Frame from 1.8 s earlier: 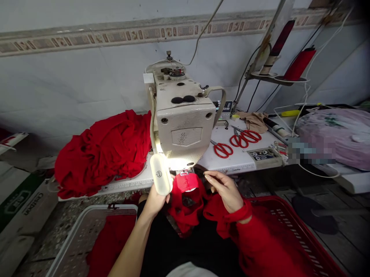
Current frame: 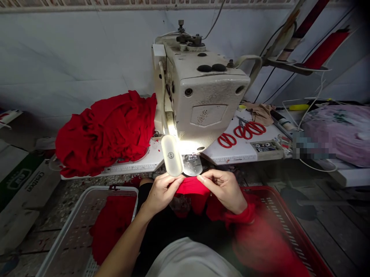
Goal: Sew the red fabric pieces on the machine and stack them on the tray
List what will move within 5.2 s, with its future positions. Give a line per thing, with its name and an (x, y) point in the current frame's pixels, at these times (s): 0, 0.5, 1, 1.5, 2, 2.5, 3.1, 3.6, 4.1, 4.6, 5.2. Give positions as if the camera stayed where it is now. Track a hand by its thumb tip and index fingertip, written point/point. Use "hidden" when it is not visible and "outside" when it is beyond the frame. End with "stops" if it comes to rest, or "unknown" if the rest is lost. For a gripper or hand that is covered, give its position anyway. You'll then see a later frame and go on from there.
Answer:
red fabric garment: (202, 196) (209, 191) (211, 188) (215, 190) (200, 201) (191, 206) (193, 201) (208, 198) (215, 192) (204, 187) (191, 182)
right hand: (199, 177)/(199, 183) (205, 161)/(206, 167) (209, 159)/(210, 165) (188, 214)/(186, 216) (208, 205)/(209, 207) (190, 205)/(188, 202) (195, 190)/(198, 194) (201, 172)/(204, 179) (206, 156)/(207, 163) (210, 167)/(208, 168) (193, 191)/(192, 189)

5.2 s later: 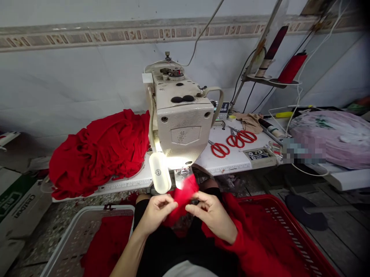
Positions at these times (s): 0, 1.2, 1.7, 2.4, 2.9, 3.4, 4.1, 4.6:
red fabric garment: (185, 196) (202, 213) (208, 206) (205, 222) (213, 217) (220, 212) hidden hidden
red fabric garment: hidden hidden hidden hidden hidden hidden (216, 217) (227, 232)
left hand: (175, 201)/(173, 209) (177, 188)/(177, 194) unknown
right hand: (185, 207)/(185, 204) (194, 184)/(195, 189) (200, 168)/(201, 174) (187, 198)/(184, 200) unknown

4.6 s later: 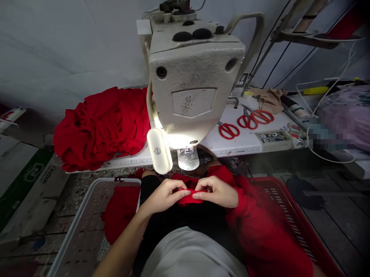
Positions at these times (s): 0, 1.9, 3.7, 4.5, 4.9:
red fabric garment: (228, 212) hidden (206, 200) (215, 191) (211, 198)
right hand: (194, 195)/(196, 196) (210, 159)/(207, 158) (195, 174)/(196, 180) (203, 151)/(205, 157) (205, 175)/(205, 176)

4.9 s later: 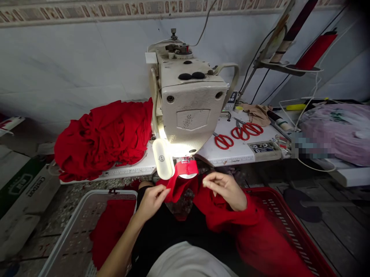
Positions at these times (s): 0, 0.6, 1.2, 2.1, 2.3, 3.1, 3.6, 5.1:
red fabric garment: (209, 206) (196, 195) (206, 201) (209, 209) (211, 207) (210, 203) (211, 216) (213, 217)
left hand: (170, 189)/(168, 198) (170, 206)/(178, 203) (173, 198)/(170, 208) (177, 177)/(180, 182) (179, 169)/(176, 176) (174, 171)/(177, 180) (170, 172)/(167, 175) (178, 176)/(179, 181)
right hand: (203, 183)/(203, 183) (185, 218)/(185, 219) (202, 173)/(201, 174) (195, 173)/(196, 180) (197, 168)/(198, 174) (206, 168)/(204, 169) (185, 190)/(184, 187) (197, 174)/(197, 179)

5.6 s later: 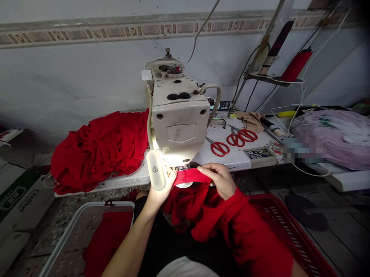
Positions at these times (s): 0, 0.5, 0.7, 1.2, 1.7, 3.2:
red fabric garment: (208, 211) (206, 213) (197, 220) (208, 220) (218, 220) hidden
right hand: (198, 168)/(200, 174) (201, 179)/(200, 184) (185, 196)/(181, 199) unknown

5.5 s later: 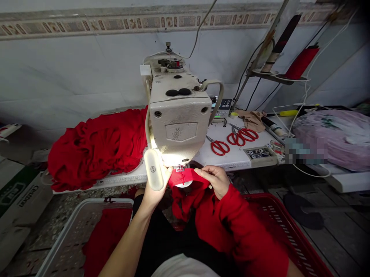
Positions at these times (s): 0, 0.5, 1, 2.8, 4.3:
red fabric garment: (211, 211) (206, 228) (214, 207) (209, 212) (207, 220)
right hand: (196, 170)/(199, 177) (184, 197)/(185, 200) (185, 222)/(203, 231) (197, 172)/(198, 179) (195, 189)/(193, 188)

